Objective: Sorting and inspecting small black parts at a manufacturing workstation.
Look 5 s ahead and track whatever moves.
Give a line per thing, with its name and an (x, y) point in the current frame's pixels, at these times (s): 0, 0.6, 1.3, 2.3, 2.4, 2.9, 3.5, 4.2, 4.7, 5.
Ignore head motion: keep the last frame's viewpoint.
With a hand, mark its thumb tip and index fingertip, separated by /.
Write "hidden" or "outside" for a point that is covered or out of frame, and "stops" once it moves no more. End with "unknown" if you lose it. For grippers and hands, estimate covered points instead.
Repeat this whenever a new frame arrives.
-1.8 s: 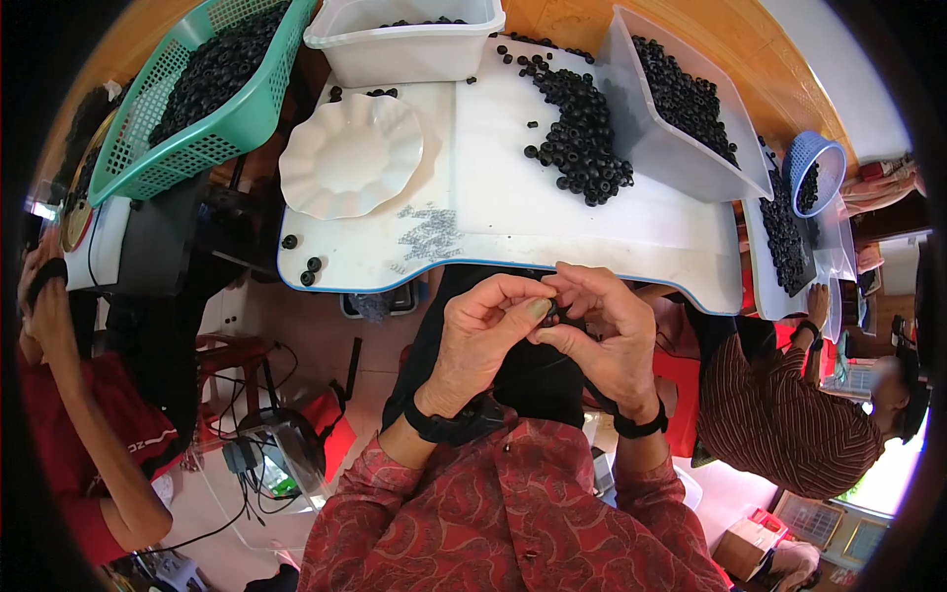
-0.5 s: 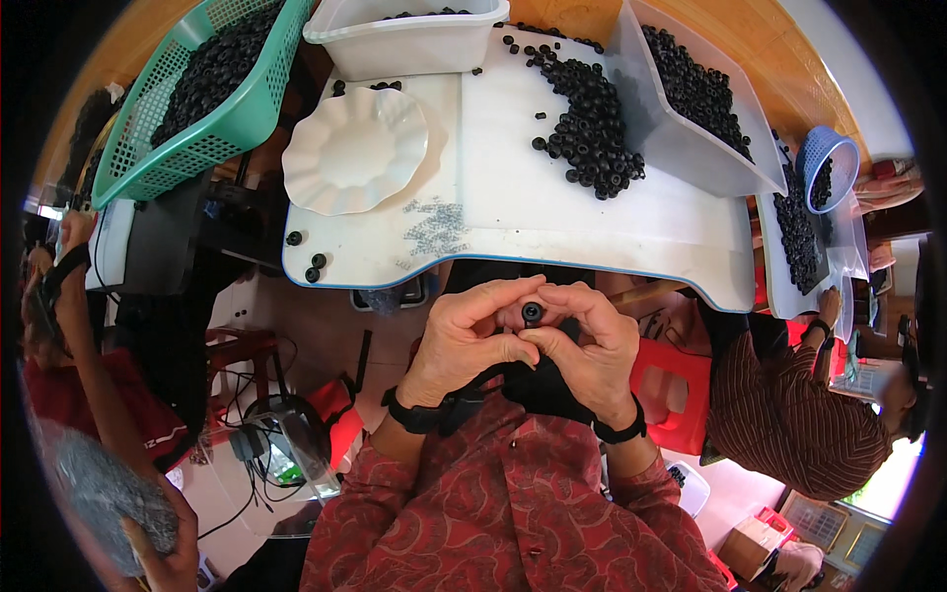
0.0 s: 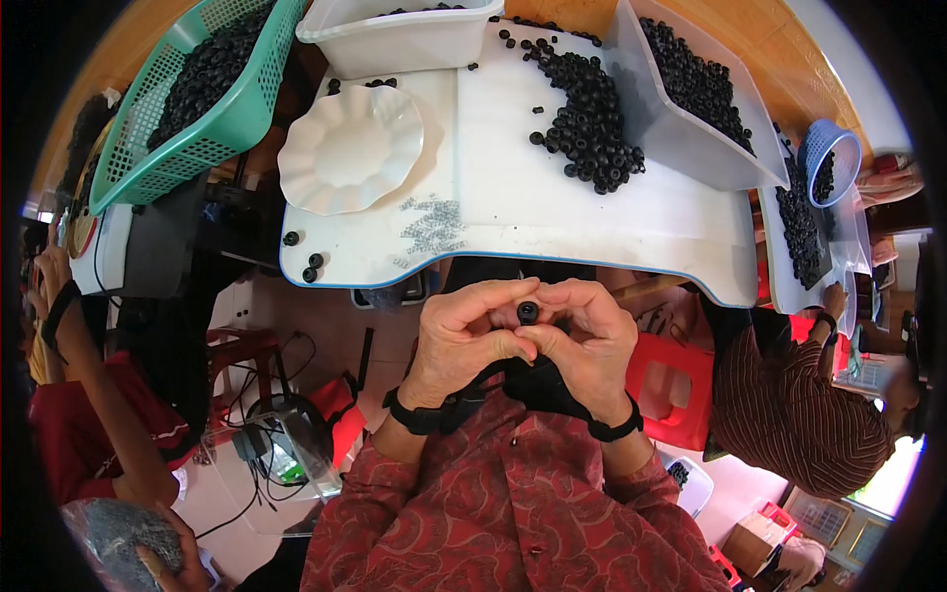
round black plastic part: (527, 312) (533, 307) (530, 307) (530, 305) (529, 305) (522, 292) (520, 295) (523, 308) stops
left hand: (534, 349)/(533, 279) (521, 322)/(532, 275) (519, 314)/(525, 273) (516, 303)/(525, 268) (515, 300)/(523, 268) (508, 299)/(517, 275) (505, 298)/(513, 278) (513, 305)/(507, 266) (511, 304)/(510, 269) (513, 307)/(517, 277)
right hand: (525, 328)/(543, 294) (530, 330)/(543, 284) (526, 327)/(536, 282) (531, 327)/(536, 273) (531, 326)/(536, 273) (536, 311)/(544, 290) (534, 309)/(539, 297) (526, 328)/(521, 270) (527, 325)/(527, 279) (528, 329)/(532, 285)

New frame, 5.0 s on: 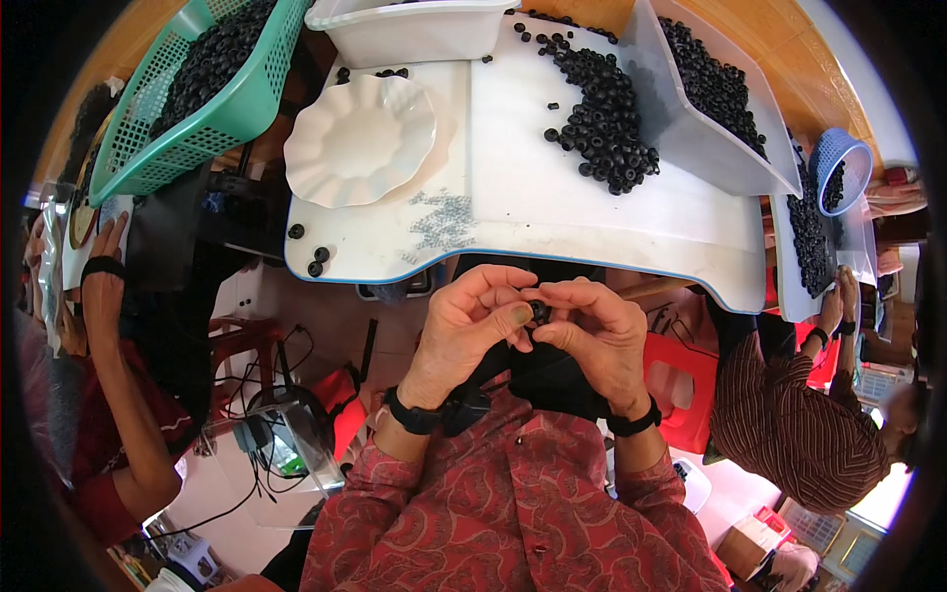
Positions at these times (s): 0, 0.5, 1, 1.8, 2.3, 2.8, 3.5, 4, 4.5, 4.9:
round black plastic part: (537, 312) (539, 310) (541, 303) (540, 300) (542, 301) (546, 310) (545, 319) (552, 307) (561, 304) (553, 288)
left hand: (524, 308)/(529, 276) (525, 306)/(538, 278) (531, 313)/(536, 285) (525, 302)/(526, 272) (537, 327)/(539, 269) (552, 355)/(552, 274) (555, 357)/(559, 287) (559, 356)/(558, 271) (550, 310)/(555, 260) (538, 290)/(552, 266)
right hand: (539, 330)/(545, 286) (538, 331)/(550, 278) (551, 324)/(561, 310) (542, 322)/(547, 274) (543, 324)/(553, 281) (537, 333)/(554, 285) (540, 340)/(556, 311) (551, 330)/(562, 285) (559, 329)/(571, 279) (573, 314)/(581, 292)

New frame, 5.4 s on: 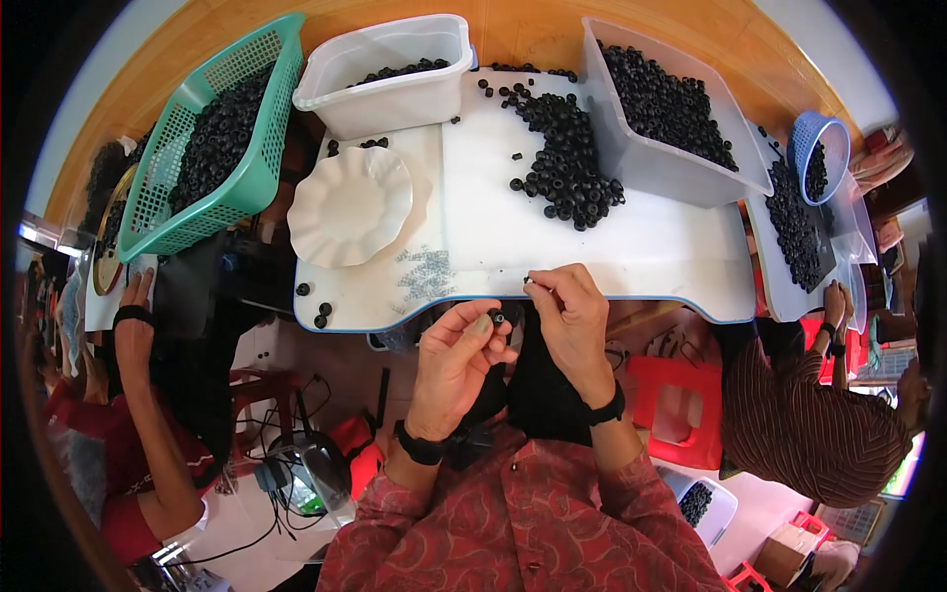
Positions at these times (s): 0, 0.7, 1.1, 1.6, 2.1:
round black plastic part: (496, 317) (493, 321) (490, 320) (468, 311) hidden
left hand: (483, 321)/(494, 304) (484, 327)/(488, 310) (485, 332)/(484, 311) (468, 318)/(463, 304) (460, 318)/(462, 310)
right hand: (534, 288)/(536, 278) (506, 329)/(506, 318) (505, 325)/(500, 311) (489, 325)/(478, 313) (478, 302)/(480, 295)

